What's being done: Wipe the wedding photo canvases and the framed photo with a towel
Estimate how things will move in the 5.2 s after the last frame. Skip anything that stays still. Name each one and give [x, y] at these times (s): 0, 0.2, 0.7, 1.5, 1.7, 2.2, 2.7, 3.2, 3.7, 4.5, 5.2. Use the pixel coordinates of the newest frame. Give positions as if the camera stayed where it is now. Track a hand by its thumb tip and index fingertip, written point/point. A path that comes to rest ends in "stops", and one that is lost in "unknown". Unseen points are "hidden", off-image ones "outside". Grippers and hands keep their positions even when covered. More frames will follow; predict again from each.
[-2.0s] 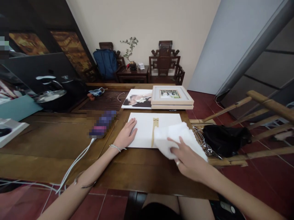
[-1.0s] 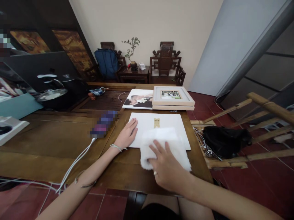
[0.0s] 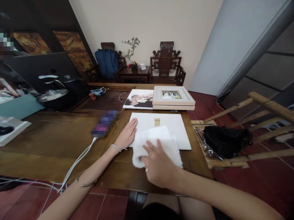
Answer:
white towel: [156, 148] [155, 127] [154, 140] [145, 122] [146, 139] [148, 114] [175, 116] [188, 143] [178, 117] [178, 115] [181, 127]
left hand: [137, 129]/[139, 121] [137, 129]/[140, 120] [136, 129]/[139, 120] [126, 119]/[129, 113] [125, 119]/[129, 114] [138, 129]/[138, 121] stops
right hand: [146, 165]/[142, 160] [148, 139]/[142, 137] [143, 157]/[141, 154] [139, 134]/[134, 132] [142, 153]/[137, 153] [140, 116]/[137, 116] [173, 116]/[167, 116] [191, 157]/[182, 158] [176, 123]/[171, 125] [177, 119]/[172, 120] [183, 135]/[177, 137]

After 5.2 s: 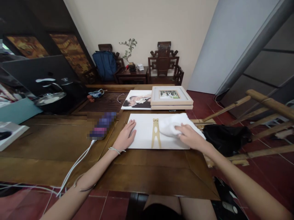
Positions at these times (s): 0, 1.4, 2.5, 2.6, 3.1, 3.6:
white towel: [179, 126] [182, 140] [163, 140] [158, 126] [158, 143] [153, 118]
right hand: [181, 135]/[175, 137] [183, 154]/[173, 153] [156, 157]/[149, 155] [155, 140]/[147, 137] [149, 161]/[144, 157] [148, 128]/[141, 126]

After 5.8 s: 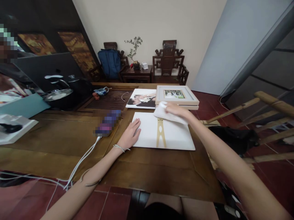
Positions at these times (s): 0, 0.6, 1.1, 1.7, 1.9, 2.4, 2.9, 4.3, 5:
white towel: [170, 113] [189, 135] [183, 119] [183, 123] [180, 115] [192, 146] [179, 115] [168, 150] [165, 143]
right hand: [166, 109]/[164, 111] [191, 145]/[186, 148] [182, 124]/[177, 127] [183, 127]/[181, 131] [179, 116]/[176, 119] [195, 160]/[184, 157] [178, 117]/[175, 120] [166, 170]/[153, 166] [157, 160]/[149, 155]

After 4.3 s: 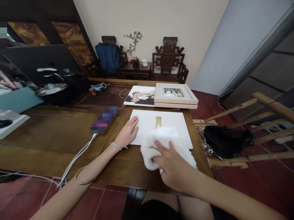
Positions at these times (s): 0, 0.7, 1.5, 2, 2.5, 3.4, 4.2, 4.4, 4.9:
white towel: [166, 149] [163, 141] [158, 136] [157, 116] [153, 140] [175, 114] [181, 116] [181, 115] [187, 141]
right hand: [163, 169]/[150, 165] [154, 159]/[147, 153] [147, 152]/[144, 147] [149, 126]/[144, 121] [145, 154]/[142, 153] [173, 112]/[169, 114] [182, 119]/[179, 122] [181, 120]/[177, 123] [193, 152]/[186, 156]

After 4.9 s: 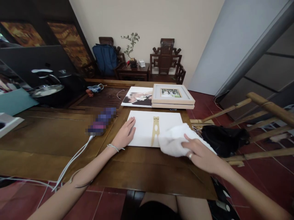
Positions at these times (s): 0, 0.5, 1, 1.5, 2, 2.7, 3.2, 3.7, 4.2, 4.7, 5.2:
white towel: [184, 141] [176, 117] [181, 138] [177, 122] [179, 135] [167, 151] [156, 117] [155, 145] [154, 118] [154, 135] [142, 127]
right hand: [189, 151]/[183, 155] [174, 126]/[167, 125] [185, 147]/[177, 149] [173, 135]/[165, 131] [178, 140]/[170, 141] [162, 169]/[150, 164] [151, 125]/[144, 122] [147, 162]/[142, 160] [145, 129]/[141, 126] [147, 150]/[141, 149] [135, 141]/[130, 141]

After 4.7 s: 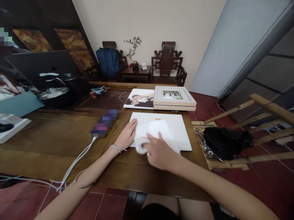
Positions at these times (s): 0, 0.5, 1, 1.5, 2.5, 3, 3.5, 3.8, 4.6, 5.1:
white towel: [156, 137] [144, 129] [151, 115] [165, 112] [178, 116] [188, 146] [178, 116] [187, 142] [163, 123] [159, 128]
left hand: [137, 129]/[140, 121] [123, 119]/[127, 112] [138, 129]/[138, 121] stops
right hand: [149, 152]/[143, 151] [137, 143]/[132, 142] [144, 117]/[141, 118] [162, 110]/[160, 112] [176, 115]/[173, 119] [190, 158]/[182, 160] [177, 119]/[173, 122] [189, 156]/[181, 158] [162, 134]/[154, 134] [158, 136]/[153, 139]

